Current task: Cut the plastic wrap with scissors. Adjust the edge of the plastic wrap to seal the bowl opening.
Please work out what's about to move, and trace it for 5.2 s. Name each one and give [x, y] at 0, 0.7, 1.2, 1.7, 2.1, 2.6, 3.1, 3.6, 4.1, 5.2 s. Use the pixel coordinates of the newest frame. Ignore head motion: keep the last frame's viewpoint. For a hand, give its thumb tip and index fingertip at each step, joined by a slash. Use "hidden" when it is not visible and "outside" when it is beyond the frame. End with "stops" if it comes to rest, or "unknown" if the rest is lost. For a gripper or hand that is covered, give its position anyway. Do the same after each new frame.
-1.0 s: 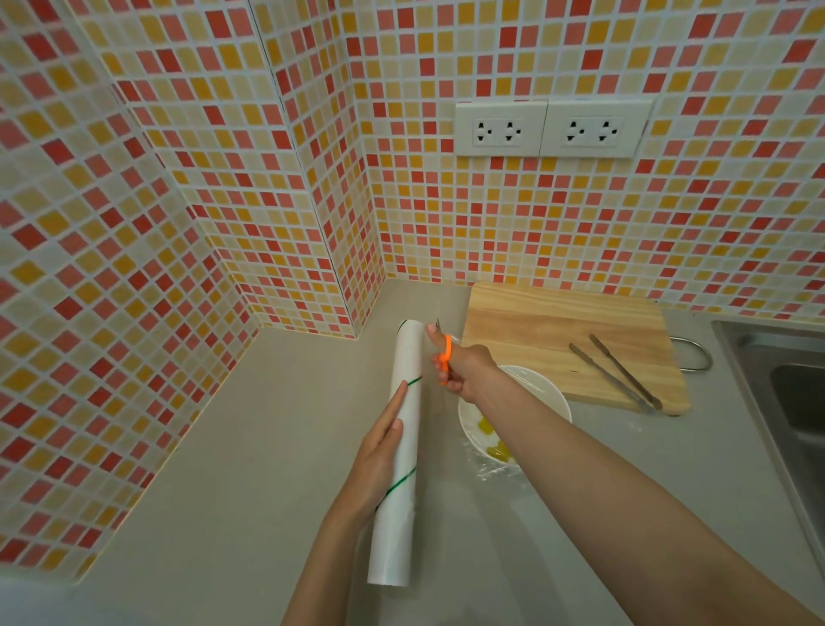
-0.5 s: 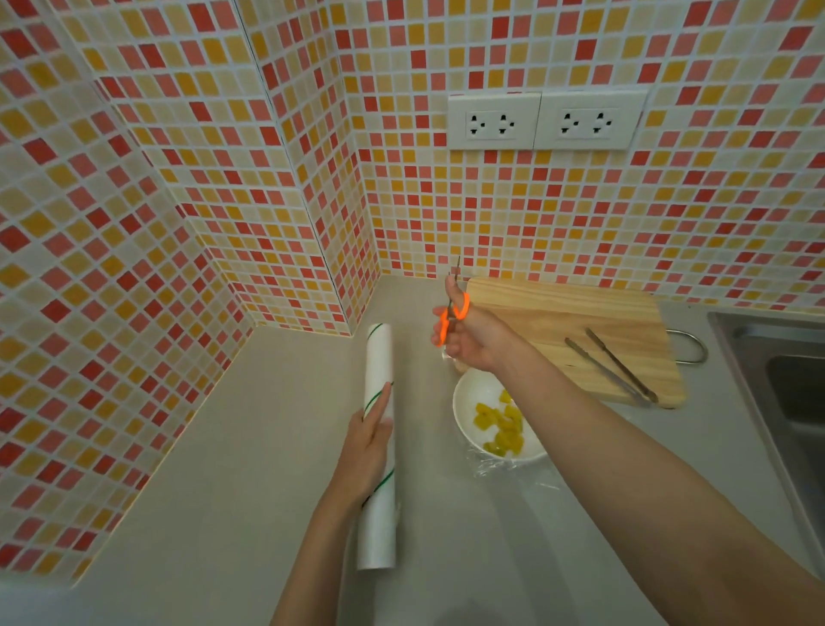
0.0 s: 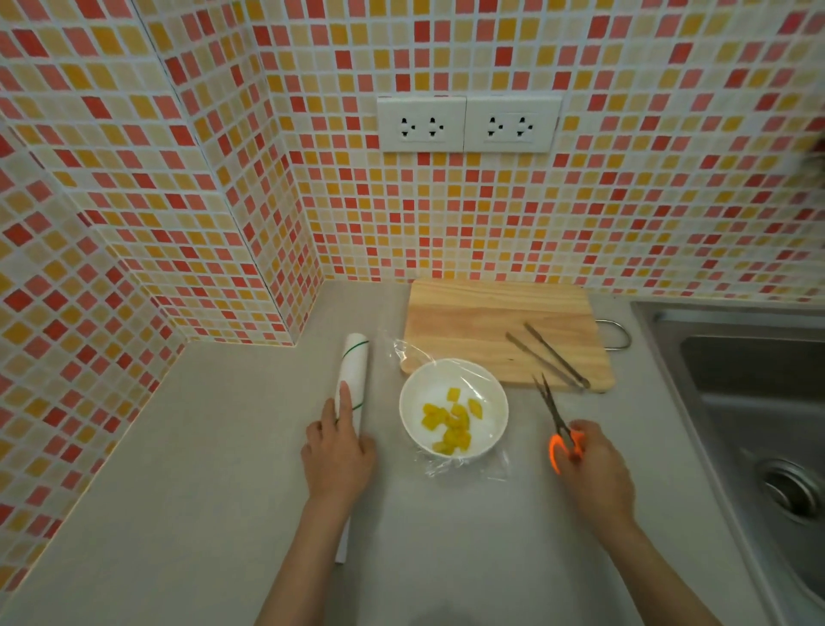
white plastic wrap roll with green stripe: [349, 436] [366, 435] stops
orange-handled scissors: [559, 427] [566, 474] stops
white bowl of yellow fruit pieces: [454, 409] [454, 408] [475, 448] [475, 449] [481, 444] stops
clear plastic wrap sheet: [454, 416] [455, 414] [471, 454] [473, 450] [480, 442] [482, 439] [482, 441] [483, 443] [482, 449] [489, 452]
left hand: [365, 433]/[337, 382] [408, 392]/[377, 379] [421, 371]/[429, 379] [427, 374]/[411, 407] [434, 390]/[407, 420] [435, 388]/[419, 423] [434, 377]/[425, 410] [448, 396]/[434, 403] [441, 382]/[434, 380] [405, 407]/[399, 392]
right hand: [557, 442]/[568, 429] [513, 413]/[511, 385] [516, 415]/[524, 434] [481, 381]/[491, 394] [478, 367]/[482, 380] [482, 364]/[485, 381] [503, 375]/[511, 394] [511, 404]/[506, 413] [525, 400]/[524, 392] [554, 392]/[528, 401]

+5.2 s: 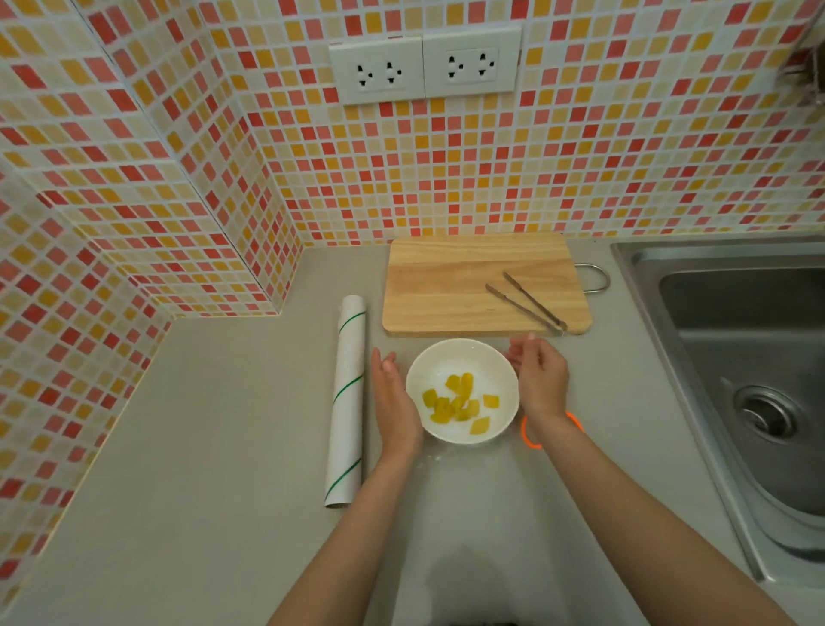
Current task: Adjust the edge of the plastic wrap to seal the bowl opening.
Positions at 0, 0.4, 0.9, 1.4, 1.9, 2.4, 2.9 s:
left hand: [385, 361]/[381, 349] [413, 395]/[411, 374] [415, 345]/[416, 330] [381, 364]/[409, 381] [409, 367]/[432, 353] [410, 349]/[443, 342] [422, 341]/[445, 344]
right hand: [530, 336]/[506, 347] [526, 342]/[487, 340] [534, 365]/[514, 355] [556, 340]/[521, 345] [526, 368]/[503, 353] [516, 346]/[497, 338] [504, 342]/[482, 344]

